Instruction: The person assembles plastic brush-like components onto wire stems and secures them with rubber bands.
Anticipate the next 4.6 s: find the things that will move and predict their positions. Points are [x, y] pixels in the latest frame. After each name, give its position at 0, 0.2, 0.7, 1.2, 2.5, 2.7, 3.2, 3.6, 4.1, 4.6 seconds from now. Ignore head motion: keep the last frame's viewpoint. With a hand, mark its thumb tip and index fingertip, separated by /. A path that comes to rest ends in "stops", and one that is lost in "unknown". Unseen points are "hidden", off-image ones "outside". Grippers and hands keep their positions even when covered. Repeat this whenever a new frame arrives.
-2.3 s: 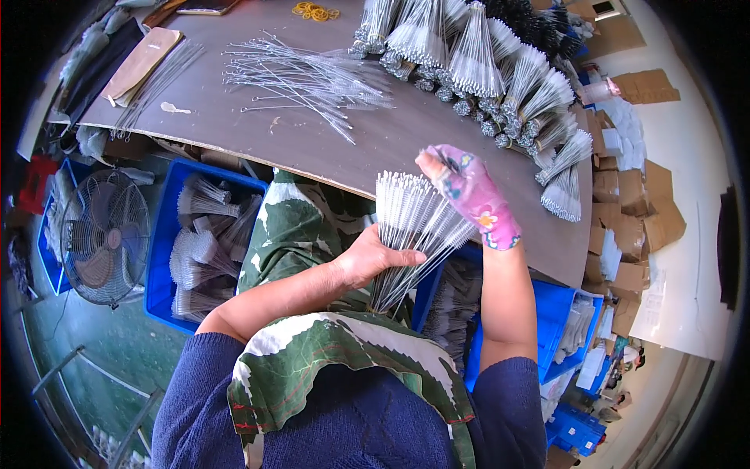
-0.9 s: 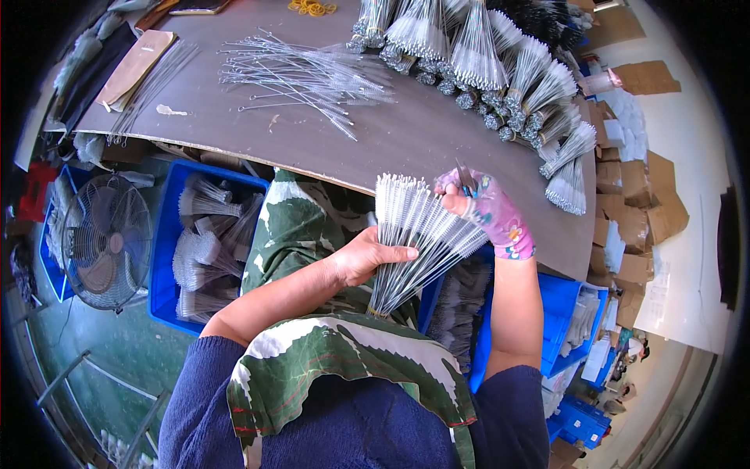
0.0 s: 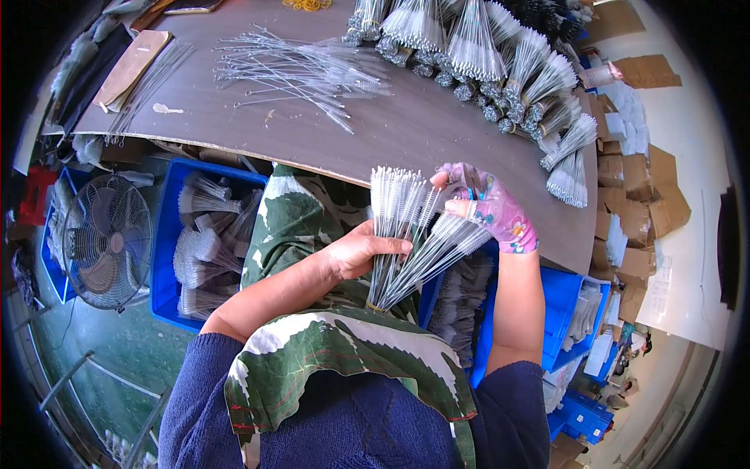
small blue-handled scissors: [469, 190] [468, 191] [462, 176] [456, 162] [448, 171] [447, 172] [466, 186] [465, 183] [448, 173] [489, 218]
right hand: [448, 206]/[439, 184] [446, 204]/[437, 184] [449, 210]/[448, 196] [434, 185]/[434, 175] [433, 197]/[441, 197] [430, 188]/[431, 180] [447, 209]/[452, 198] [443, 196]/[434, 179] [426, 185]/[422, 175] [513, 183]/[481, 173]

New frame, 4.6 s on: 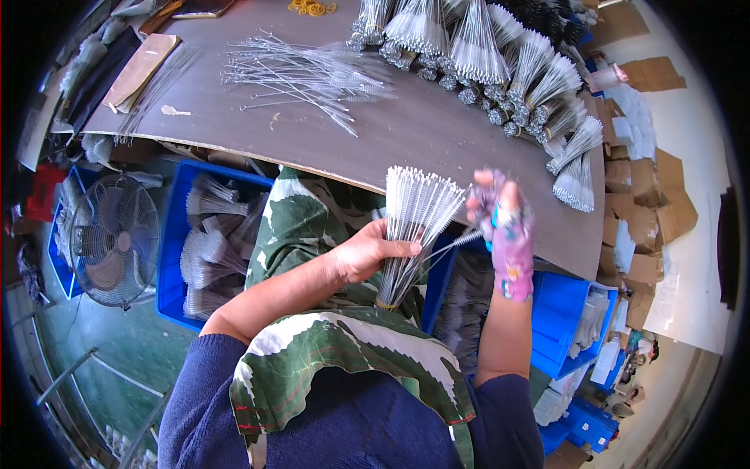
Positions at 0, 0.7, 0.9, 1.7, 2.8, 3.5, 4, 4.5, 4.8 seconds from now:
small blue-handled scissors: [492, 220] [446, 268] [444, 268] [444, 271] [448, 271] [459, 162] [476, 201] [466, 182] [459, 171]
left hand: [418, 248]/[422, 232] [422, 255]/[425, 240] [423, 255]/[425, 240] [426, 257]/[427, 246] [428, 254]/[430, 244] [419, 240]/[419, 224] [407, 237]/[412, 224] [420, 250]/[420, 232] [409, 249]/[414, 231]
right hand: [516, 184]/[484, 175] [450, 239]/[427, 259] [448, 241]/[426, 259] [451, 241]/[427, 258] [452, 243]/[433, 262] [434, 167]/[433, 158] [460, 184]/[445, 188] [452, 141]/[443, 148] [433, 188]/[434, 174]

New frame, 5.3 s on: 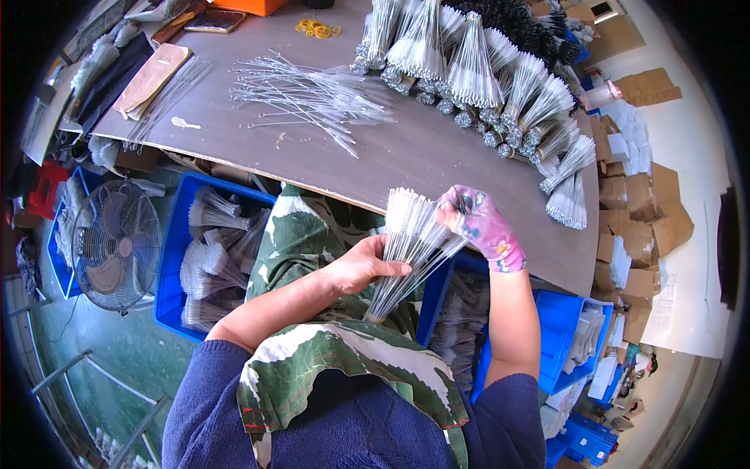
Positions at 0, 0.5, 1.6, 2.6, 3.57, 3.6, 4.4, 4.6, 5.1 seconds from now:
banded bundle of white wire brushes: [409, 246] [411, 249] [416, 249] [409, 249] [385, 162] [376, 153] [366, 109] [352, 98] [312, 86]
left hand: [409, 269]/[415, 250] [406, 267]/[413, 253] [411, 270]/[412, 255] [406, 263]/[399, 259] [387, 212]/[395, 209] [383, 190]/[384, 186] [390, 154]/[384, 128] [372, 138]/[359, 130] [347, 125]/[332, 117]
right hand: [437, 218]/[445, 212] [437, 215]/[437, 200] [454, 192]/[436, 194] [425, 215]/[424, 208] [502, 153]/[509, 137] [496, 154]/[498, 141] [417, 124]/[412, 115] [419, 115]/[414, 106] [356, 118]/[370, 97]

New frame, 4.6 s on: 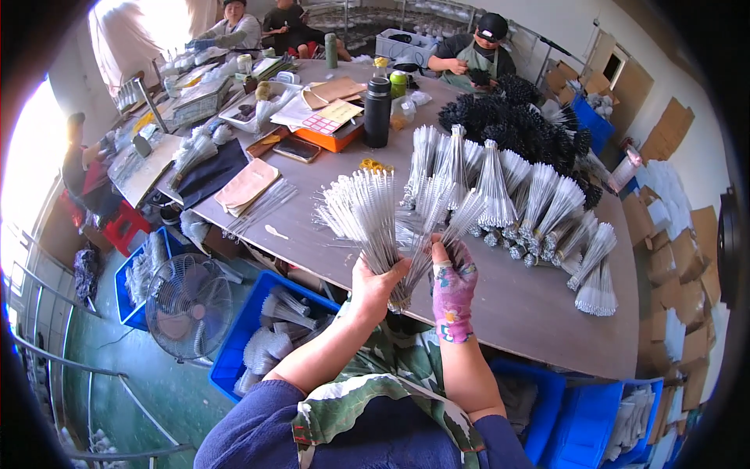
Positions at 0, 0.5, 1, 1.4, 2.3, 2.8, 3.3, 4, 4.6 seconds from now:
banded bundle of white wire brushes: [393, 234] [366, 226] [368, 221] [369, 229] [341, 235] [256, 277] [242, 297] [226, 266] [268, 262]
left hand: [407, 262]/[398, 257] [389, 253]/[380, 247] [384, 249]/[375, 243] [387, 256]/[378, 249] [355, 264]/[350, 246] [270, 301]/[267, 288] [270, 314]/[263, 305] [238, 286]/[235, 277] [277, 307]/[273, 262]
right hand: [435, 244]/[433, 238] [392, 249]/[402, 234] [415, 237]/[417, 229] [393, 243]/[394, 232] [349, 252]/[352, 238] [278, 279]/[284, 268] [271, 284]/[271, 282] [243, 264]/[246, 257] [294, 257]/[301, 249]

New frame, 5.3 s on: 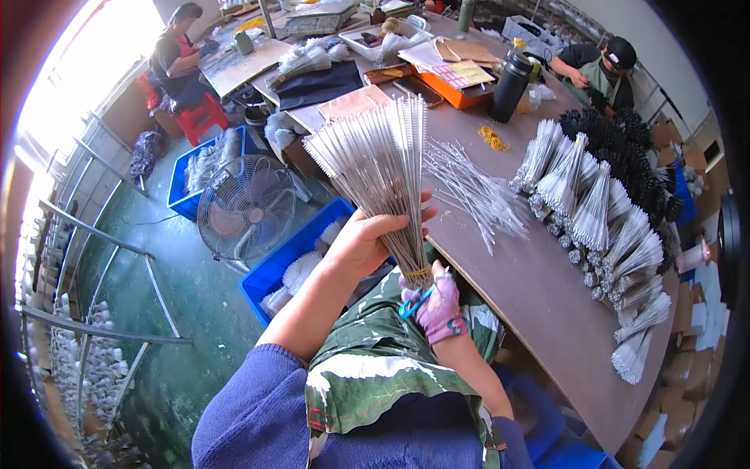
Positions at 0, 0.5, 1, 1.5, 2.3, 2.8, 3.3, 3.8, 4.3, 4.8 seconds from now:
banded bundle of white wire brushes: [384, 188] [367, 172] [429, 208] [426, 170] [410, 176] [413, 182] [409, 194] [576, 297] [544, 430] hidden
small blue-handled scissors: [416, 303] [429, 294] hidden hidden hidden hidden hidden hidden hidden hidden
left hand: [404, 219]/[414, 188] [390, 191]/[405, 181] [424, 247]/[436, 228] [403, 210]/[403, 189] [391, 208]/[384, 176] [394, 215]/[391, 187] [405, 249]/[409, 228] [477, 329]/[500, 296] [455, 329]/[476, 315] [448, 346]/[461, 330]
right hand: [439, 258]/[412, 258] [458, 257]/[435, 252] [445, 218]/[432, 208] [442, 184]/[452, 178] [423, 194]/[438, 182] [426, 202]/[443, 188] [405, 236]/[418, 214] [556, 320]/[559, 307] [540, 437]/[558, 429] [545, 418]/[545, 414]

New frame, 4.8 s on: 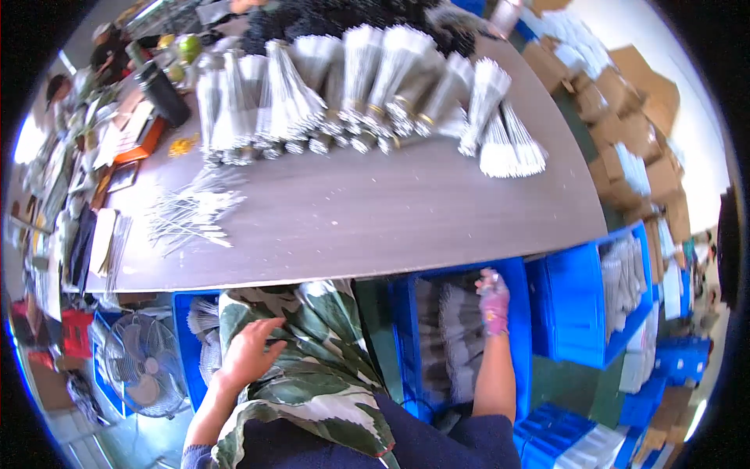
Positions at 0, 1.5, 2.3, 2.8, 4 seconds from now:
small blue-handled scissors: hidden hidden [292, 294] [284, 309] [289, 304]
banded bundle of white wire brushes: [289, 94] [301, 175] [273, 278] [269, 295] [286, 288]
left hand: [282, 346]/[279, 322] [235, 304]/[215, 269] [293, 330]/[295, 320] [291, 317]/[285, 301] [294, 303]/[288, 290]
right hand: [482, 278]/[481, 273] [292, 136]/[284, 157] [282, 304]/[287, 290] [274, 318]/[276, 295] [277, 309]/[275, 301]

